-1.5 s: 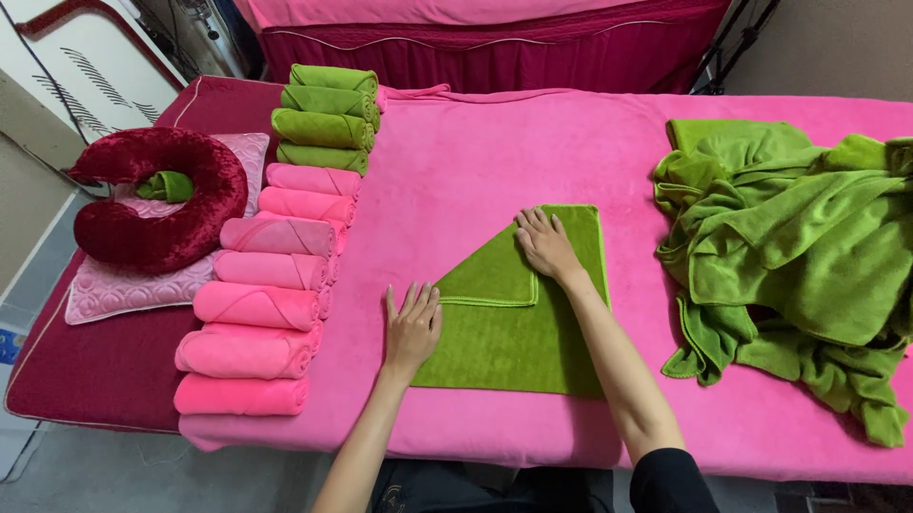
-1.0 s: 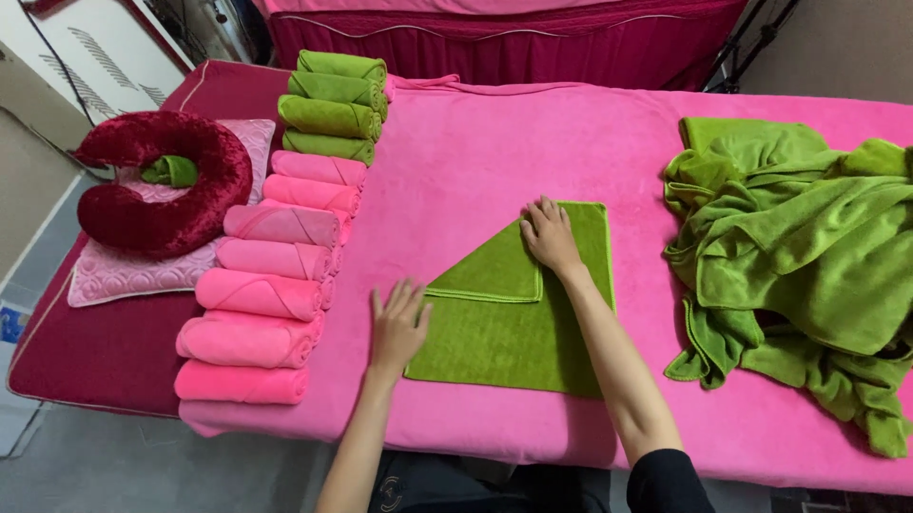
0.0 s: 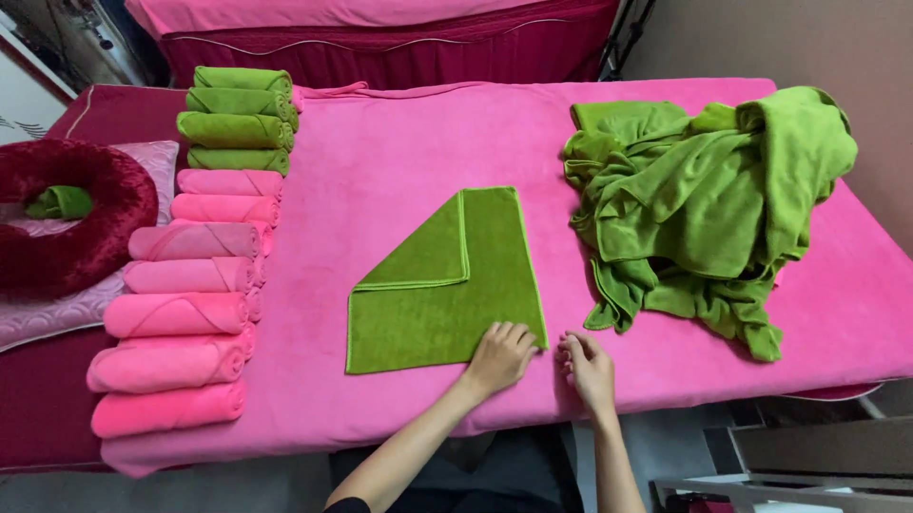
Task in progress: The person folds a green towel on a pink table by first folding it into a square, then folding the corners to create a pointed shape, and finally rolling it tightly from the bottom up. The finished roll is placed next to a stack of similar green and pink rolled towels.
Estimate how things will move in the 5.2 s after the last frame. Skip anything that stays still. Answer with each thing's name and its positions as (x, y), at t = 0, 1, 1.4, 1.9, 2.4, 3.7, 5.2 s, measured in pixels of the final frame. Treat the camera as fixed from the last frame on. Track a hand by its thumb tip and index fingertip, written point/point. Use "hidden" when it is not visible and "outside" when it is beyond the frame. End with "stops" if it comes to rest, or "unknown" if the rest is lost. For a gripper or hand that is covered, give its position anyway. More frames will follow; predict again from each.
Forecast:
left hand: (536, 350)/(534, 340) (456, 304)/(457, 284) (500, 267)/(499, 250) (528, 232)/(527, 218) (430, 309)/(433, 295) (520, 249)/(511, 236) (459, 297)/(456, 288)
right hand: (566, 339)/(563, 333) (538, 327)/(531, 333) (538, 320)/(528, 329) (532, 313)/(522, 324) (533, 309)/(523, 315) (515, 308)/(506, 315) (518, 304)/(509, 309)

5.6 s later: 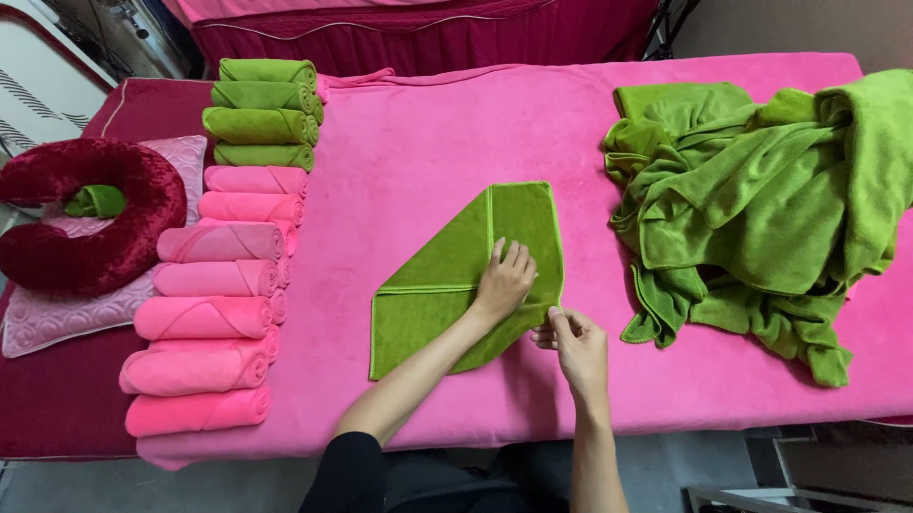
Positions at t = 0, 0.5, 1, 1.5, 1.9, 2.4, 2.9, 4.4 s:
green towel: (478, 282) (478, 284) (464, 281) stops
left hand: (535, 272)/(529, 259) (570, 245)/(556, 216) (454, 275)/(455, 272) (439, 370)/(426, 347) (440, 338)/(433, 326) (445, 235)/(442, 235) (441, 342)/(429, 324) (455, 321)/(446, 304)
right hand: (554, 310)/(543, 314) (546, 307)/(537, 310) (521, 269)/(514, 278) (447, 231)/(460, 252) (465, 225)/(467, 230) (531, 238)/(533, 224) (481, 292)/(472, 269) (446, 250)/(444, 225)

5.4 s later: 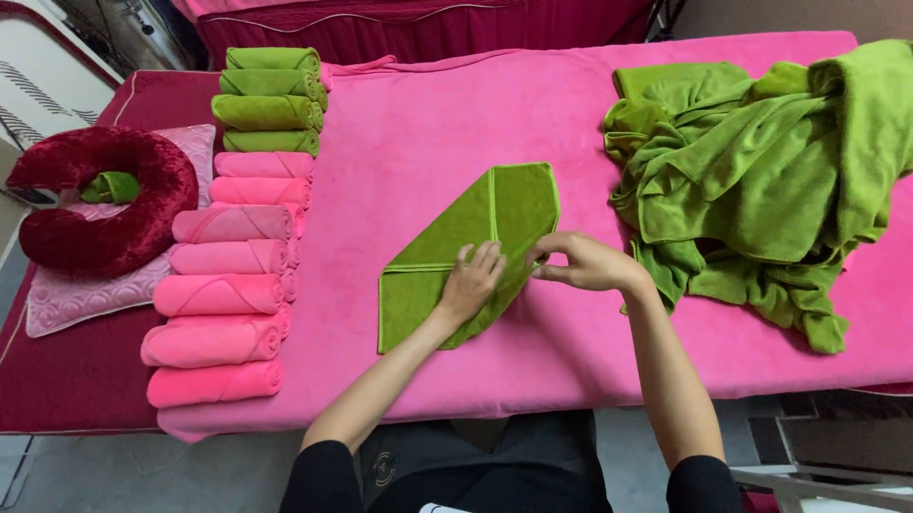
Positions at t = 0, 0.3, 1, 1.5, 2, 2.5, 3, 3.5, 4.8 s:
left hand: (495, 269)/(503, 258) (534, 246)/(530, 241) (551, 263)/(548, 245) (579, 270)/(575, 256) (564, 241)/(566, 227) (554, 252)/(562, 236) (543, 232)/(559, 213) (449, 209)/(476, 196) (437, 288)/(434, 279)
right hand: (529, 275)/(528, 269) (527, 277)/(523, 276) (573, 327)/(565, 323) (572, 316)/(560, 311) (569, 311)/(558, 305) (542, 284)/(532, 278) (516, 257)/(511, 250) (466, 228)/(462, 219) (513, 243)/(510, 236)

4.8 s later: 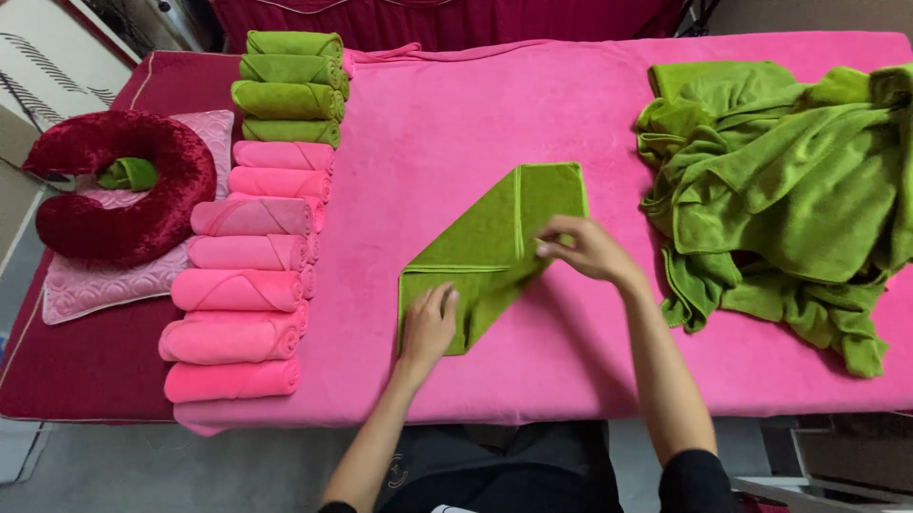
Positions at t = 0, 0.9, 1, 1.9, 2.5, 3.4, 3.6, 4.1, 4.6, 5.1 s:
green towel: (494, 259) (502, 275) (502, 276) (515, 274) (512, 272) (511, 268) (509, 269) (505, 274) (512, 266) (507, 267)
left hand: (455, 293)/(453, 283) (563, 260)/(565, 249) (572, 256)/(568, 248) (562, 306)/(568, 288) (562, 263)/(581, 255) (534, 261)/(544, 243) (550, 241)/(558, 222) (588, 203)/(589, 192) (491, 298)/(505, 277) (545, 253)/(551, 235)
right hand: (537, 253)/(534, 245) (554, 311)/(557, 306) (562, 320)/(564, 316) (611, 341)/(602, 336) (601, 329)/(594, 326) (597, 319)/(592, 314) (592, 315)/(587, 311) (581, 316)/(577, 315) (582, 302)/(575, 299) (566, 294)/(560, 289)

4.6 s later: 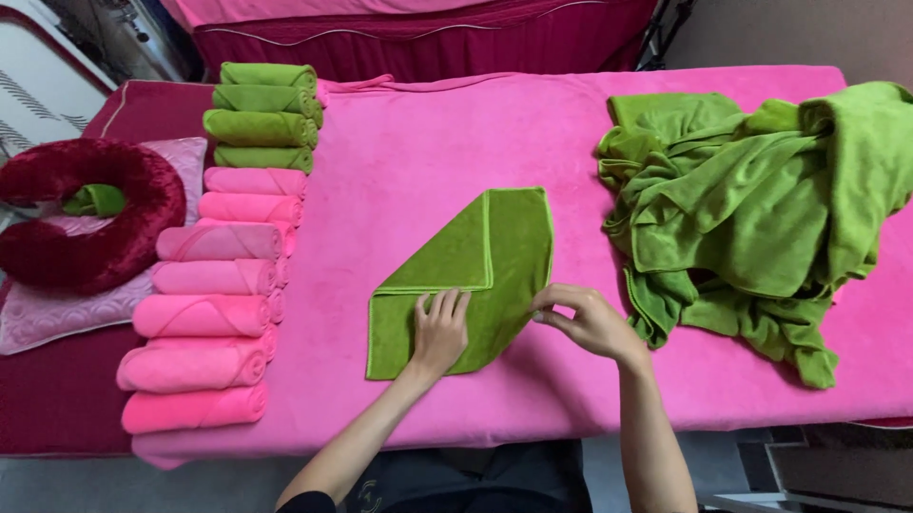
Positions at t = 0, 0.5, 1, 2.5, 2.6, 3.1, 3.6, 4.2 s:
left hand: (455, 317)/(468, 295) (508, 271)/(512, 254) (551, 230)/(545, 215) (486, 274)/(490, 264) (494, 270)/(495, 258) (522, 254)/(524, 247) (479, 258)/(468, 252) (398, 257)/(391, 253)
right hand: (534, 317)/(527, 315) (518, 309)/(511, 305) (509, 292)/(509, 288) (494, 278)/(491, 272) (496, 277)/(491, 273) (496, 272)/(487, 270) (480, 264)/(475, 260) (437, 256)/(432, 246)

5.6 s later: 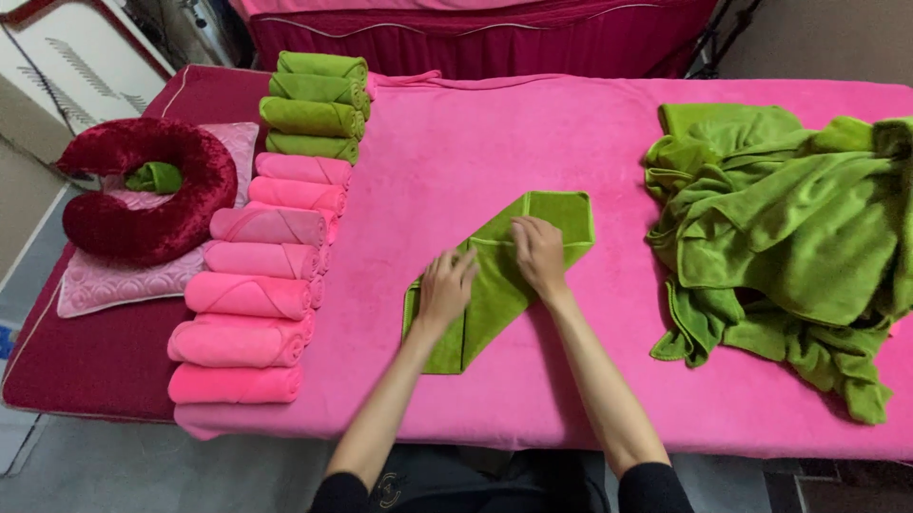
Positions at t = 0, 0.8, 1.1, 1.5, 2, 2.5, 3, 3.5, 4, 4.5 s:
left hand: (480, 269)/(476, 252) (472, 235)/(471, 233) (470, 236)/(470, 234) (470, 237)/(470, 233) (472, 237)/(470, 232) (470, 238)/(470, 232) (470, 237)/(470, 231) (470, 237)/(470, 231) (470, 234)/(469, 231) (468, 227)/(467, 226)
right hand: (514, 224)/(510, 220) (546, 273)/(542, 248) (533, 296)/(533, 265) (514, 321)/(513, 284) (482, 357)/(477, 313) (473, 374)/(469, 328) (475, 368)/(469, 325) (474, 373)/(461, 340) (473, 378)/(455, 354) (542, 254)/(547, 228)

